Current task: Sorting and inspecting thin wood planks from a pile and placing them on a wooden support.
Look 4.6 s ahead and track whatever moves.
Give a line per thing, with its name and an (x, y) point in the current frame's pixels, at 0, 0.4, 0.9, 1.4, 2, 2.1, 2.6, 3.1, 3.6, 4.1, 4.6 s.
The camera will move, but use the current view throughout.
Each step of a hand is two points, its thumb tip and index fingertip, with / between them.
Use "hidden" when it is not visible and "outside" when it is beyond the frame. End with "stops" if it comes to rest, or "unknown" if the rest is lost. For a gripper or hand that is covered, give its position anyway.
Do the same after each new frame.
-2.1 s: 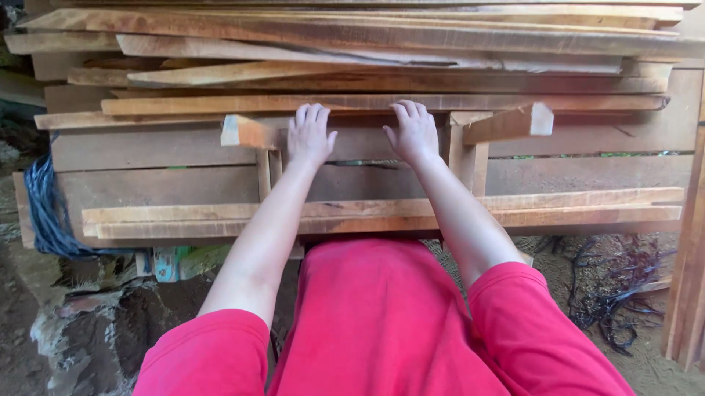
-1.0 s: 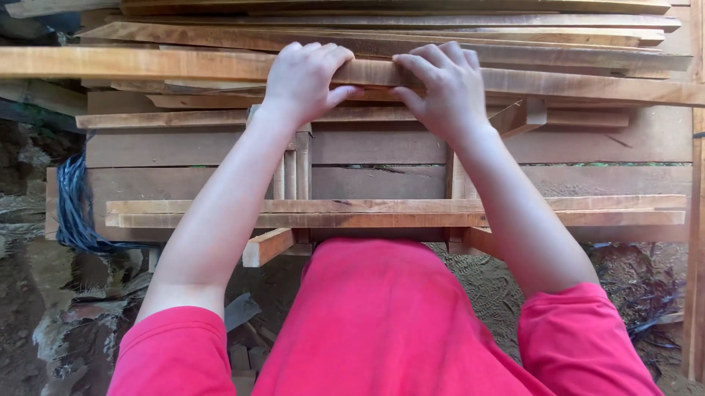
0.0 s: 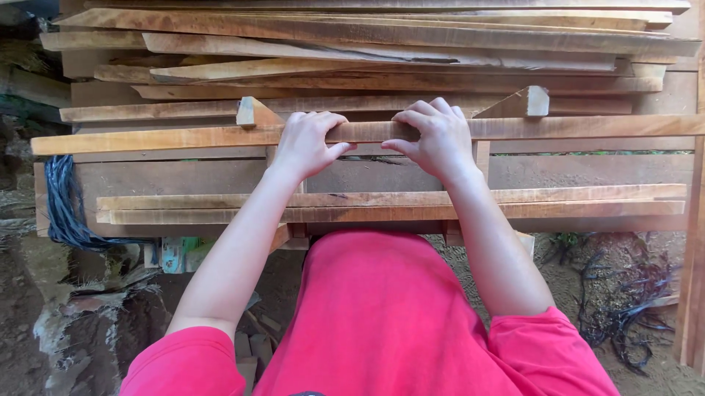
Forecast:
orange plank with a dark middle: (380, 131) (374, 142) (377, 145) (380, 170) (381, 182) (381, 183) (378, 167) (380, 185) (378, 184) (384, 183) (379, 186)
left hand: (348, 149)/(345, 126) (349, 156)/(351, 138) (352, 157)/(354, 143) (356, 171)/(354, 168) (360, 194)/(350, 174) (362, 210)/(358, 195) (362, 209)/(359, 197) (362, 209)/(359, 197) (363, 209)/(359, 197) (360, 198)/(355, 196) (339, 113)/(335, 99)
right hand: (386, 145)/(394, 121) (384, 154)/(387, 135) (380, 155)/(382, 138) (382, 169)/(383, 164) (383, 179)/(386, 176) (379, 183)/(385, 175) (377, 179)/(384, 163) (369, 186)/(378, 183) (361, 192)/(385, 186) (366, 170)/(380, 175) (400, 115)/(408, 104)

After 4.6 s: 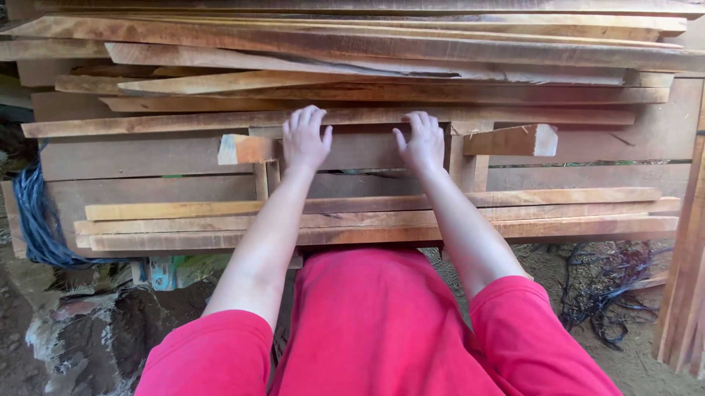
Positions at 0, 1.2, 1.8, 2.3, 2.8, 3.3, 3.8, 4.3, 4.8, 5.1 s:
reddish plank with a pointed end: (363, 43) (362, 43) (362, 94) (353, 184) (340, 171) (361, 167) (367, 190) (367, 192) (364, 197) (372, 210)
left hand: (329, 128)/(325, 114) (313, 73)/(293, 26) (301, 103)/(295, 87) (331, 199)/(321, 173) (335, 183)/(334, 161) (335, 177)/(334, 158) (342, 185)/(338, 183) (346, 222)/(341, 206) (342, 236)/(337, 220) (345, 238)/(335, 218)
right hand: (395, 132)/(404, 121) (408, 74)/(425, 40) (409, 117)/(432, 76) (431, 201)/(443, 170) (410, 185)/(408, 162) (395, 176)/(398, 157) (378, 182)/(382, 181) (371, 192)/(380, 183) (373, 207)/(386, 190) (375, 223)/(375, 202)

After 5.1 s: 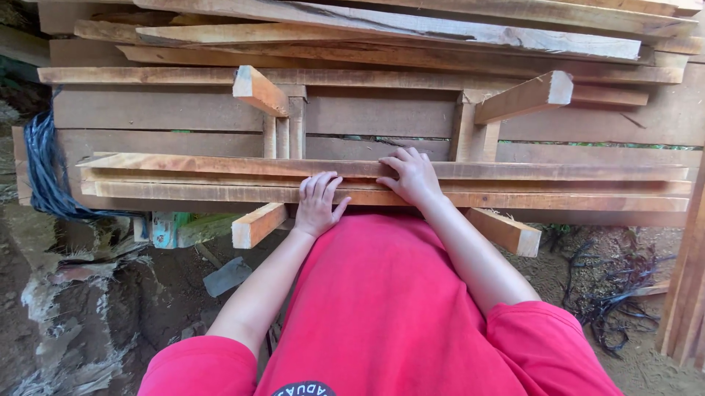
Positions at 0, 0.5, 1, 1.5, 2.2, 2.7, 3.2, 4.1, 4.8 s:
reddish plank with a pointed end: (378, 169) (374, 178) (377, 182) (379, 182) (380, 182) (378, 182) (383, 193) (387, 200) (385, 198)
left hand: (349, 198)/(341, 177) (355, 206)/(338, 167) (349, 209)/(339, 173) (349, 209)/(339, 171) (350, 208)/(341, 170) (356, 199)/(341, 174) (357, 206)/(346, 191) (355, 211)/(353, 188) (357, 210)/(358, 190)
right hand: (380, 184)/(381, 162) (378, 186)/(379, 173) (377, 187)/(379, 176) (371, 162)/(383, 168) (368, 166)/(384, 169) (386, 194)/(394, 175) (387, 209)/(394, 192) (380, 174)/(391, 167) (365, 175)/(385, 169)

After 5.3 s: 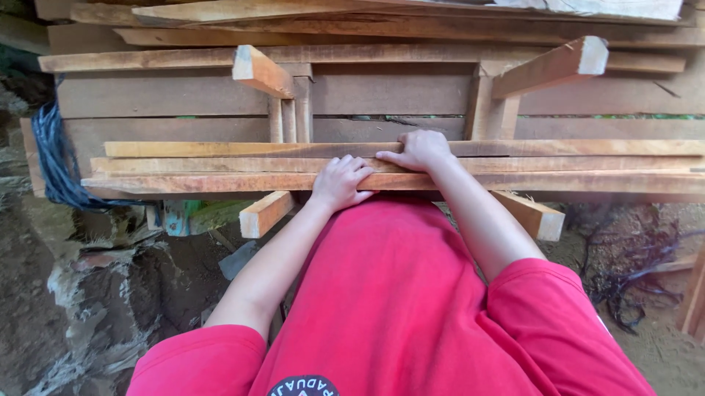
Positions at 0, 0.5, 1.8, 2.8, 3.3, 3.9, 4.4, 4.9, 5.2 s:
left hand: (370, 193)/(369, 172) (370, 192)/(369, 171) (386, 61)/(382, 57) outside outside outside outside outside outside
right hand: (379, 155)/(402, 150) (379, 153)/(403, 150) (389, 50)/(400, 50) outside outside outside outside outside outside

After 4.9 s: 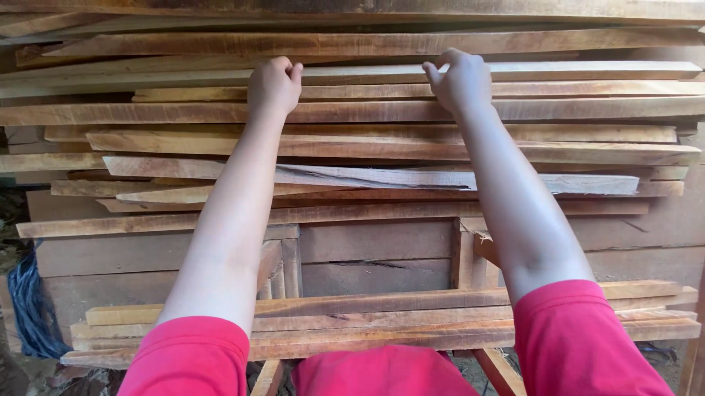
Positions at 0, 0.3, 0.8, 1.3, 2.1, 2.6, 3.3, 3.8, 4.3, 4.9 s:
long pale cream plank: (358, 75) (343, 74) (343, 80) (354, 126) (380, 386) (389, 348) (377, 274) (378, 304) (380, 318) (378, 313)
left hand: (296, 64)/(291, 79) (326, 98)/(297, 67) (322, 96)/(292, 66) (309, 127)/(278, 103) (356, 361)/(333, 333) (355, 329)/(343, 304) (349, 273)/(348, 255) (350, 282)/(350, 275) (354, 300)/(349, 291) (361, 311)/(349, 293)
right hand: (428, 65)/(440, 68) (403, 83)/(413, 62) (395, 87)/(411, 59) (436, 119)/(458, 105) (439, 367)/(442, 330) (430, 341)/(430, 317) (398, 278)/(402, 263) (391, 301)/(395, 289) stops

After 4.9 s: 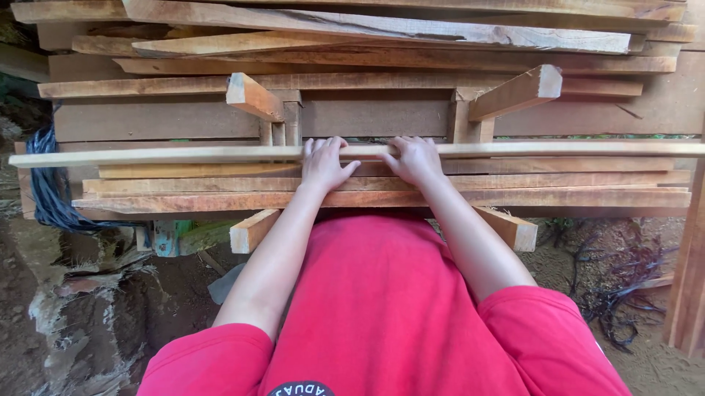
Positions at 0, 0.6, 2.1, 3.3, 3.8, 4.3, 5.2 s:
long pale cream plank: (369, 152) (367, 179) (365, 181) (364, 184) (363, 181) (356, 179) (365, 183)
left hand: (354, 165)/(343, 148) (350, 186)/(350, 172) (353, 181)/(349, 175) (354, 182)/(354, 177) (357, 184)/(353, 172) (355, 186)/(349, 176) (362, 184)/(354, 177)
right hand: (384, 155)/(390, 146) (385, 187)/(385, 173) (378, 188)/(382, 174) (381, 187)/(379, 178) (376, 187)/(377, 175) (375, 188)/(380, 174) (366, 153)/(371, 151)

